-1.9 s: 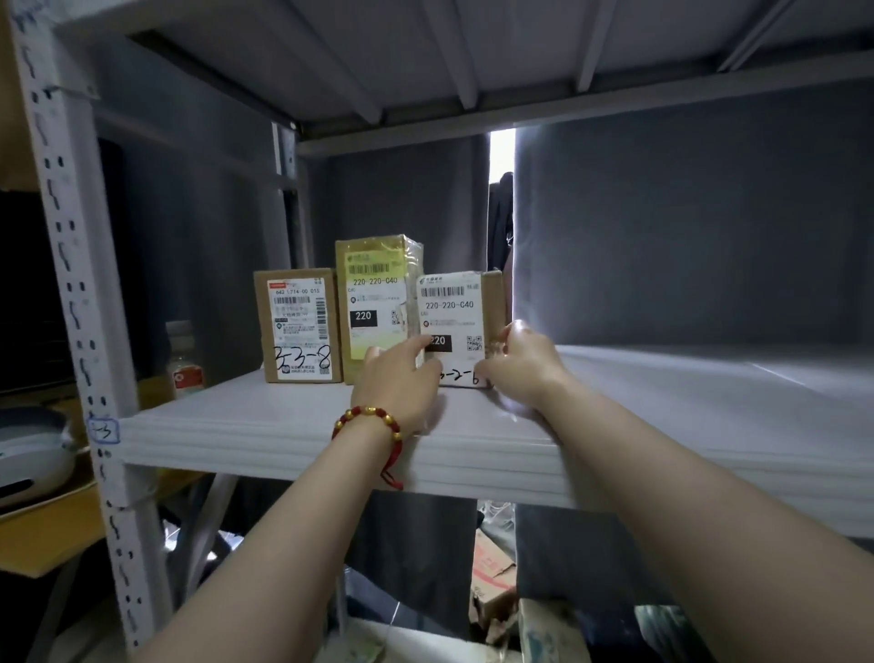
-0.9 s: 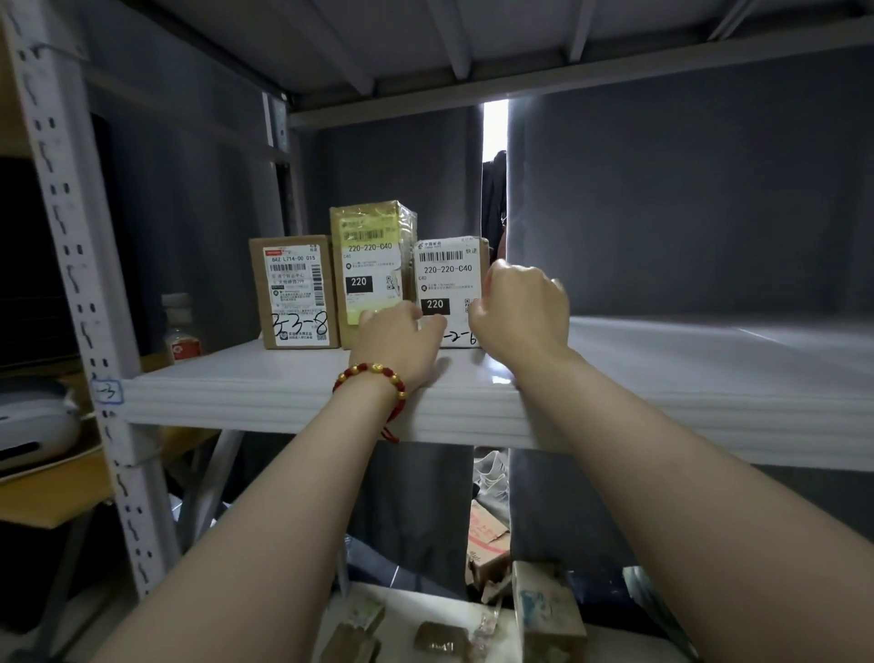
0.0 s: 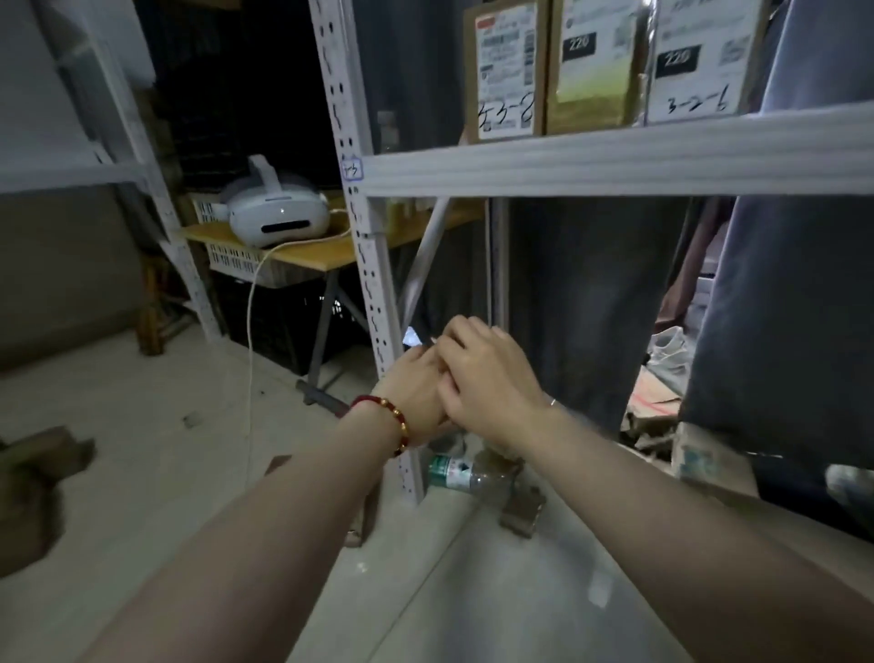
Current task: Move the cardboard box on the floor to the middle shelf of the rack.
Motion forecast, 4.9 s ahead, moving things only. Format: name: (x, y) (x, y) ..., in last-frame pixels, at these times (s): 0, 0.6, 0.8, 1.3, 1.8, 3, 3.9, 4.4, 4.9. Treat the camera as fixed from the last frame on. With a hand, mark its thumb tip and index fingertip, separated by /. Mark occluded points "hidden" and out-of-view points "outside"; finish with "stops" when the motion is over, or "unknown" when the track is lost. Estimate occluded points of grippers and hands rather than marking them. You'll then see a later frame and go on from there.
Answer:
wide cardboard box with red print and 15H label: (335, 506) (335, 506) (335, 506) (328, 510) (353, 513) (554, 482) (595, 410) (656, 310) outside
left hand: (468, 400)/(464, 377) (361, 495)/(363, 443) (362, 510)/(363, 476) (363, 477)/(348, 474) (333, 475)/(297, 476) (511, 480)/(492, 523) (510, 365)/(582, 445) unknown
right hand: (446, 378)/(444, 357) (397, 438)/(406, 427) (394, 439)/(400, 435) (373, 483)/(378, 484) (358, 493)/(373, 494) (569, 422)/(586, 414) (556, 305)/(552, 296) (458, 183)/(533, 73) outside

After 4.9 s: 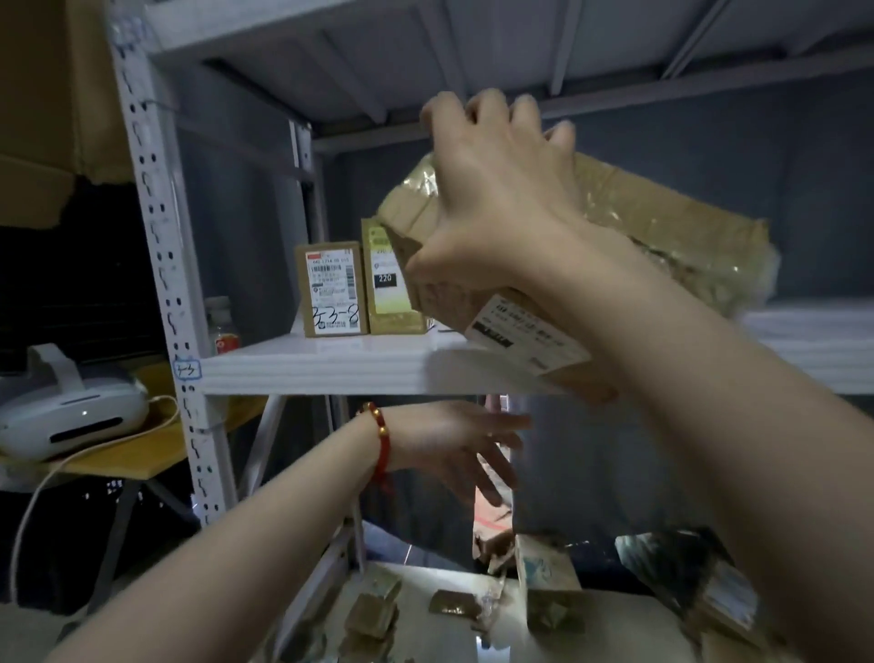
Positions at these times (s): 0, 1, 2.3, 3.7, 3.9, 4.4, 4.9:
wide cardboard box with red print and 15H label: (580, 267) (616, 277) (568, 270) (569, 259) stops
left hand: (517, 438)/(520, 462) (563, 300)/(540, 255) (519, 317)/(490, 287) (585, 334)/(590, 325) (605, 419)/(603, 392) (657, 587)/(630, 567) (780, 660)/(733, 617)
right hand: (419, 246)/(434, 116) (504, 243)/(554, 204) (495, 244)/(512, 225) (565, 363)/(569, 326) (579, 449)/(586, 398) (711, 630)/(722, 595) outside/(761, 633)

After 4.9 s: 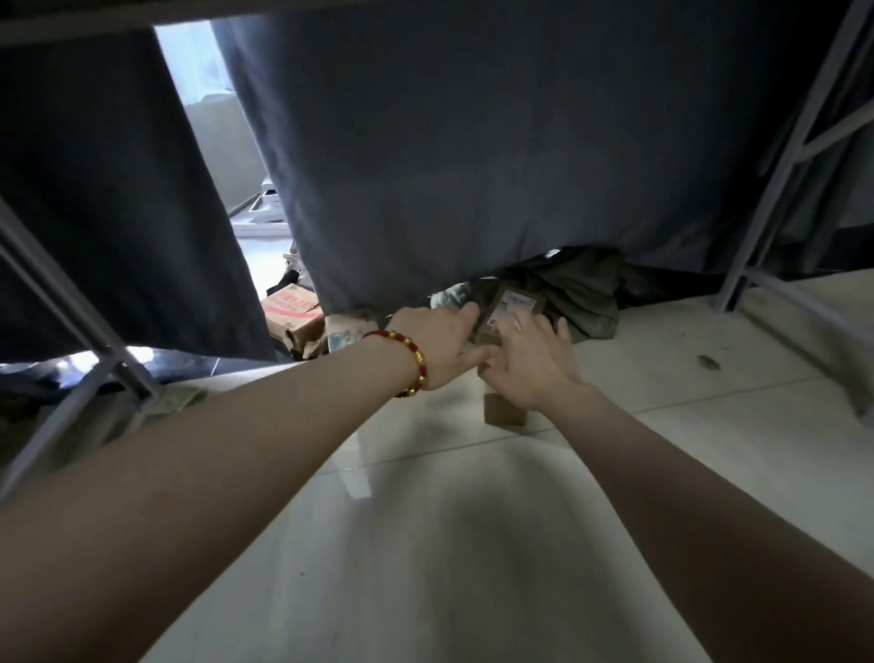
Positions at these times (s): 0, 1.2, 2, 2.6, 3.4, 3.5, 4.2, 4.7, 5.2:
small cardboard box with 400 label: (505, 401) (507, 375) (562, 348) outside outside outside outside outside outside
left hand: (494, 342)/(466, 321) (486, 381)/(476, 370) (575, 311)/(540, 309) outside unknown
right hand: (479, 361)/(498, 330) (492, 408)/(506, 376) (559, 393)/(611, 357) (782, 252)/outside unknown

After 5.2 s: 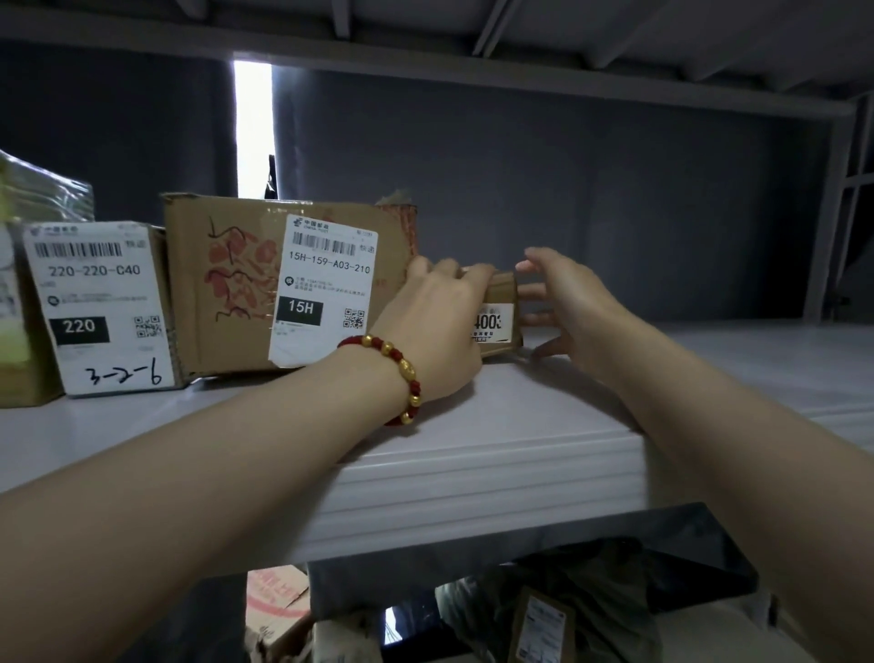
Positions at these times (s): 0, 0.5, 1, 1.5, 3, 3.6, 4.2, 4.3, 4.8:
left hand: (471, 324)/(492, 252) (489, 315)/(461, 270) (447, 296)/(445, 295) (445, 305)/(455, 274) outside outside/(597, 652) outside/(557, 651) outside/(557, 648) outside/(532, 635)
right hand: (524, 250)/(506, 271) (574, 234)/(559, 241) (510, 280)/(510, 303) (508, 291)/(511, 306) outside outside outside outside outside

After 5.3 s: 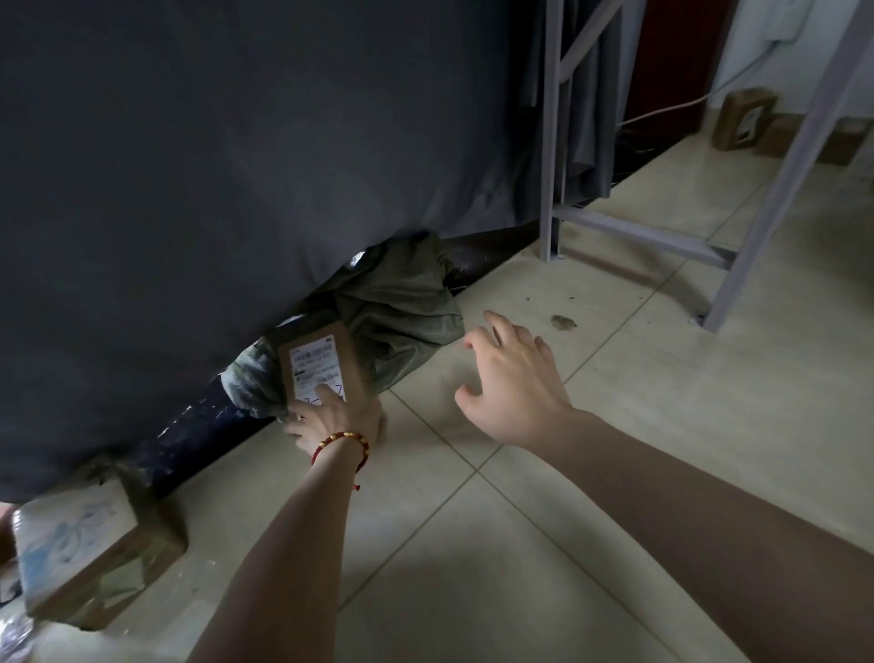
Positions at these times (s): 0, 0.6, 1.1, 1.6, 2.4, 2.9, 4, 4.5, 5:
cardboard box with white label marked 3-3-2: (322, 376) (459, 367) (829, 224) hidden hidden hidden hidden hidden hidden
left hand: (371, 394)/(328, 396) (497, 398)/(443, 351) (860, 368)/(761, 236) unknown
right hand: (460, 381)/(467, 335) (530, 421)/(542, 378) (828, 278)/(816, 274) unknown

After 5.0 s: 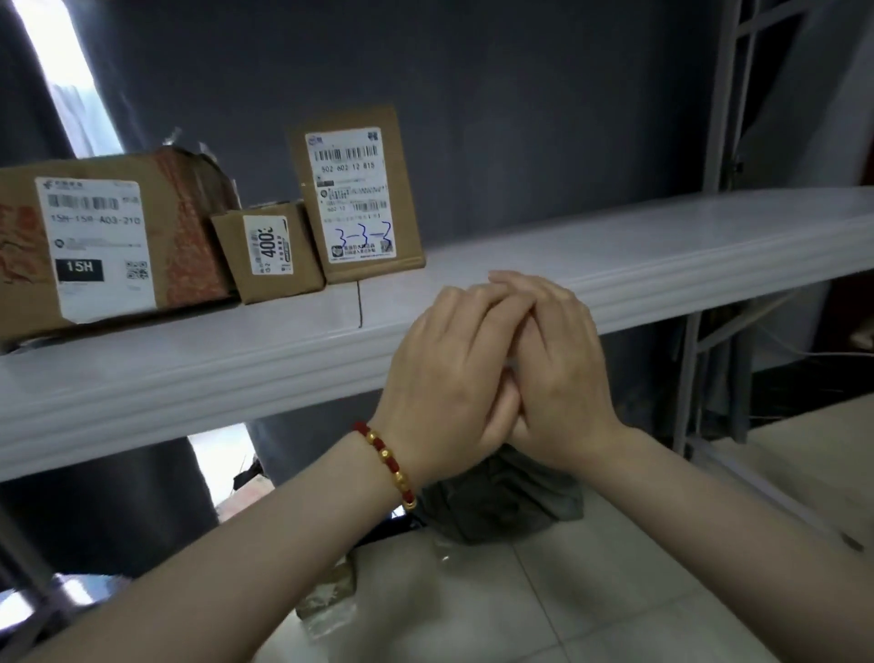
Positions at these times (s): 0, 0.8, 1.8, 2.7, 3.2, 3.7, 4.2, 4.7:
taped cardboard box with blue markings: (328, 591) (328, 591) (328, 591) (319, 568) (411, 590) (643, 620) outside outside
left hand: (507, 364)/(518, 296) (393, 568)/(405, 507) (376, 548)/(347, 526) (343, 565)/(312, 557) (443, 579)/(390, 551) (676, 594)/(631, 592) outside outside
right hand: (490, 351)/(495, 301) (440, 543)/(435, 499) (394, 600)/(412, 564) (385, 599)/(405, 565) (431, 591)/(451, 567) (669, 593)/(701, 628) outside outside

